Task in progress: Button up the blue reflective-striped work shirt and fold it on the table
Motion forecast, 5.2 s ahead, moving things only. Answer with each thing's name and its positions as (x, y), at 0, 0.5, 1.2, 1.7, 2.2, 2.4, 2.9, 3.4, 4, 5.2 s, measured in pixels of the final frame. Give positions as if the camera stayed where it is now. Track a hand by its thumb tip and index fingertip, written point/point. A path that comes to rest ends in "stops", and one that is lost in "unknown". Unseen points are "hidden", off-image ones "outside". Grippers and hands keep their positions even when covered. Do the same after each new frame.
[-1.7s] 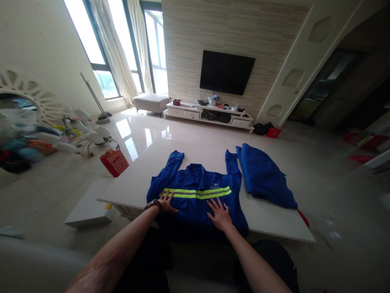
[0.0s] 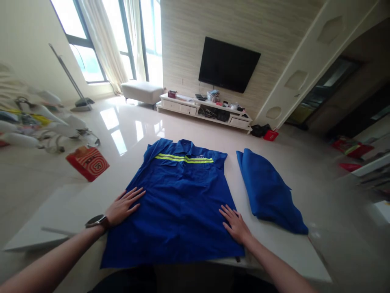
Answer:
blue work shirt with reflective stripes: (178, 199) (178, 200) (179, 202) (179, 201) (179, 200) (179, 201) (179, 201) (178, 201) (178, 200) (173, 206)
left hand: (142, 203)/(148, 192) (134, 206)/(139, 193) (131, 200)/(133, 189) (129, 199)/(132, 189) (129, 198)/(132, 189) (129, 197)/(132, 189) (129, 198)/(132, 189) (129, 198)/(132, 189) (129, 198)/(132, 190) (184, 237)/(188, 221)
right hand: (222, 221)/(217, 208) (227, 225)/(223, 211) (228, 224)/(223, 212) (228, 224)/(223, 212) (228, 224)/(223, 212) (228, 224)/(223, 212) (228, 224)/(224, 212) (228, 224)/(223, 212) (228, 224)/(223, 212) (208, 264)/(205, 237)

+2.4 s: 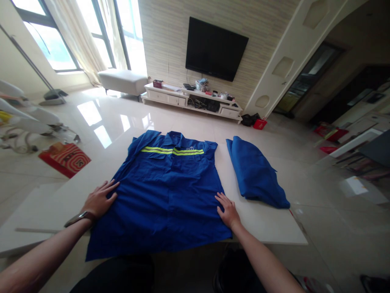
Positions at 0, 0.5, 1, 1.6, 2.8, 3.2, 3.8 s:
blue work shirt with reflective stripes: (169, 190) (169, 190) (169, 190) (169, 190) (163, 195) (154, 194) (154, 194)
left hand: (116, 191)/(119, 183) (116, 191)/(119, 183) (116, 192)/(119, 183) (116, 191)/(118, 183) (176, 223)/(180, 208) (208, 210)/(207, 201) (204, 205)/(203, 201)
right hand: (219, 207)/(214, 196) (219, 207)/(214, 196) (219, 207)/(214, 196) (219, 207)/(214, 196) (201, 244)/(197, 220) (218, 191)/(218, 191) (208, 155)/(207, 154)

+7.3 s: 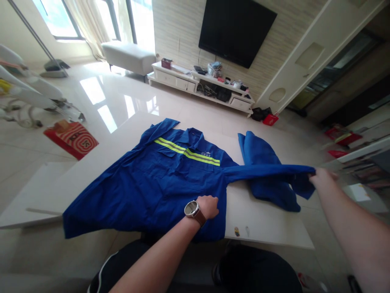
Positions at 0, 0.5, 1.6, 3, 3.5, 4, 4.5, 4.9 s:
blue work shirt with reflective stripes: (171, 184) (173, 180) (168, 185) (179, 183) (185, 185) (184, 182) stops
left hand: (217, 209)/(216, 205) (216, 211)/(216, 207) (241, 197)/(238, 200) (232, 186)/(233, 188) (235, 184)/(229, 187) (232, 186)/(233, 186) (232, 185)/(231, 181) (230, 184)/(229, 183)

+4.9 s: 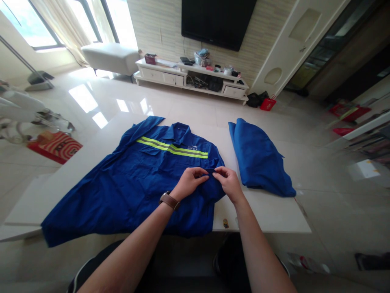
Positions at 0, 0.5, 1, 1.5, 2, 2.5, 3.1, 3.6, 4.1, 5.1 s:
blue work shirt with reflective stripes: (156, 181) (156, 181) (156, 181) (156, 181) (156, 181) (156, 181) (156, 180) (153, 182) (152, 183) (139, 187)
left hand: (210, 177)/(210, 176) (206, 175)/(206, 172) (205, 174)/(203, 172) (206, 174)/(202, 172) (206, 175)/(208, 165) (209, 174)/(208, 172) (207, 171)/(206, 171) (196, 166)/(199, 162) (194, 190)/(196, 184) (191, 184)/(194, 180)

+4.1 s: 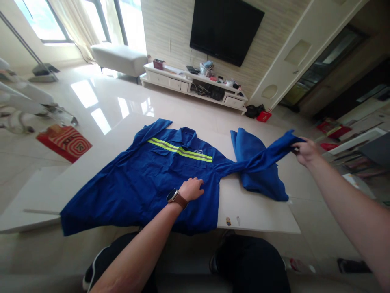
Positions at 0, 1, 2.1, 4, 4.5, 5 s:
blue work shirt with reflective stripes: (165, 181) (158, 183) (163, 185) (189, 186) (186, 185) (189, 188)
left hand: (202, 190)/(203, 184) (202, 183)/(203, 180) (194, 195)/(193, 194) (124, 158)/(117, 157) (152, 142)/(150, 141) unknown
right hand: (291, 146)/(296, 140) (265, 96)/(263, 109) (208, 192)/(204, 183) (215, 210)/(208, 197) stops

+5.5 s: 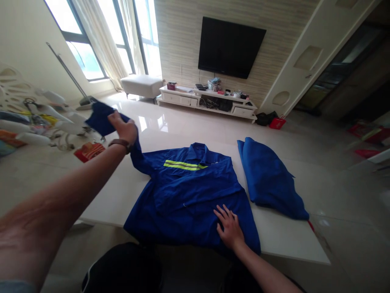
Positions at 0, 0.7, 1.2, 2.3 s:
blue work shirt with reflective stripes: (192, 197) (194, 197) (194, 196) (186, 185)
right hand: (219, 225)/(212, 210) (218, 224)/(213, 211) (218, 224)/(213, 211) (208, 187)/(206, 178)

